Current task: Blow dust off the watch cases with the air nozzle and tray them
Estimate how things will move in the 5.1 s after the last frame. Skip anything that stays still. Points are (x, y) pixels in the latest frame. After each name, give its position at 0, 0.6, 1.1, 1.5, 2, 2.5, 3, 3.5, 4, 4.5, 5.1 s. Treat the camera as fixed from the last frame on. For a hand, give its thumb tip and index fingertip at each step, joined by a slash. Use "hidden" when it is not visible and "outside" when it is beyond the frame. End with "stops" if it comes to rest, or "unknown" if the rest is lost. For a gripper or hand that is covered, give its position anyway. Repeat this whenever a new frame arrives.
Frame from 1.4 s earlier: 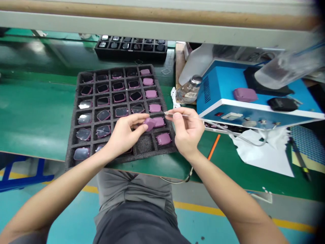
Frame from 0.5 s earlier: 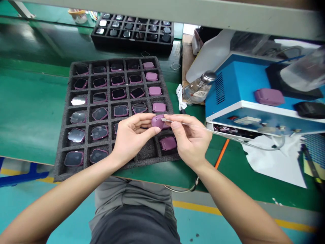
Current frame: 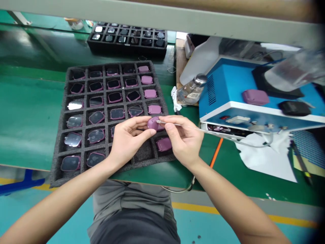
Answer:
air nozzle with clear hose: (162, 123) (165, 119) (165, 119) (166, 118) (165, 118) (165, 119) (169, 117) (181, 127) (192, 126) (203, 120) (197, 122)
purple watch case: (153, 124) (156, 120) (157, 120) (157, 120) (157, 120) (157, 121) (156, 122) (148, 152) (171, 156) stops
purple watch case: hidden hidden hidden hidden hidden hidden hidden (137, 128) (137, 128) (159, 125) (183, 126)
left hand: (159, 132)/(153, 119) (158, 128)/(151, 115) (158, 128)/(150, 115) (158, 127)/(150, 115) (158, 128)/(150, 115) (158, 128)/(150, 115) (154, 127)/(151, 117) (148, 156)/(148, 133) (171, 150)/(166, 137) (166, 127)/(165, 125) (192, 128)/(183, 118)
right hand: (166, 124)/(162, 122) (169, 120)/(162, 119) (169, 120)/(162, 119) (168, 119)/(162, 118) (168, 120)/(162, 118) (168, 120)/(162, 118) (170, 119)/(166, 118) (186, 128)/(181, 125) (200, 122)/(194, 120) (211, 119)/(198, 118) (204, 125)/(199, 122)

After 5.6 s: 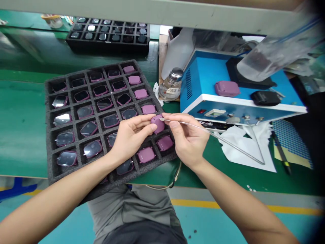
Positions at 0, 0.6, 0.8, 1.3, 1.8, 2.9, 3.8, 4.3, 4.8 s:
purple watch case: (157, 124) (156, 123) (157, 122) (156, 121) (156, 121) (155, 122) (156, 121) (139, 134) (135, 132)
left hand: (162, 126)/(158, 116) (159, 125)/(158, 114) (159, 124)/(157, 114) (159, 123)/(157, 113) (158, 123)/(156, 113) (159, 123)/(156, 113) (159, 123)/(156, 113) (137, 129)/(145, 127) (128, 113)/(130, 105)

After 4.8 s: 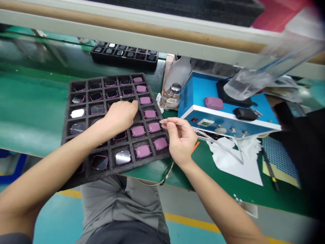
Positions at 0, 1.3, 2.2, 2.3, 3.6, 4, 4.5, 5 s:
purple watch case: (135, 114) (159, 121) (160, 120) (161, 119) (160, 119) (160, 119) (158, 120) (136, 118)
left hand: (134, 114)/(138, 108) (159, 124)/(160, 116) (160, 123)/(159, 115) (160, 123)/(159, 114) (160, 123)/(159, 115) (160, 123)/(159, 115) (156, 121)/(157, 114) (133, 111)/(139, 111)

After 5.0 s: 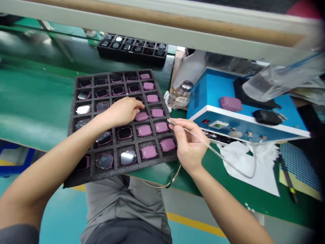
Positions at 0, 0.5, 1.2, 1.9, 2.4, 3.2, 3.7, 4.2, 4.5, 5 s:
air nozzle with clear hose: (172, 123) (174, 123) (176, 119) (176, 119) (175, 119) (176, 117) stops
purple watch case: (144, 98) (148, 99) (168, 119) (168, 119) (167, 119) (169, 117) stops
left hand: (139, 108)/(144, 108) (151, 103)/(151, 103) (173, 126)/(166, 119) (173, 126)/(167, 120) (172, 127)/(166, 121) (173, 126)/(167, 118) (172, 126)/(165, 118) (172, 126)/(166, 118) (175, 126)/(168, 119) (175, 127)/(167, 120)

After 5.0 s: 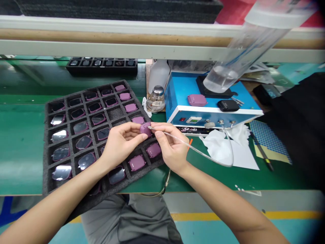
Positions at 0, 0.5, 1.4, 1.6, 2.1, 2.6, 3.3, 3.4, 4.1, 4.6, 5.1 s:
left hand: (153, 137)/(146, 130) (153, 137)/(146, 130) (152, 137)/(146, 131) (152, 138)/(146, 131) (152, 138)/(146, 131) (151, 138)/(146, 131) (150, 137)/(146, 130) (151, 137)/(146, 130) (152, 137)/(146, 130) (151, 137)/(146, 131) (147, 135)/(145, 130)

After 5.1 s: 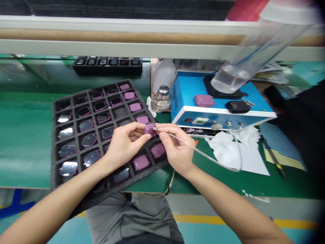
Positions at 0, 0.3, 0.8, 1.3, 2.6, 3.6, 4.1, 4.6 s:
purple watch case: (150, 130) (118, 108) (121, 114) stops
purple watch case: (115, 100) (115, 100) (115, 100) (115, 101) (148, 130) (148, 129) (150, 128) (151, 127)
left hand: (152, 135)/(149, 129) (118, 108)/(124, 106) (129, 130)/(130, 120) (118, 102)/(118, 100) (154, 134)/(152, 126) stops

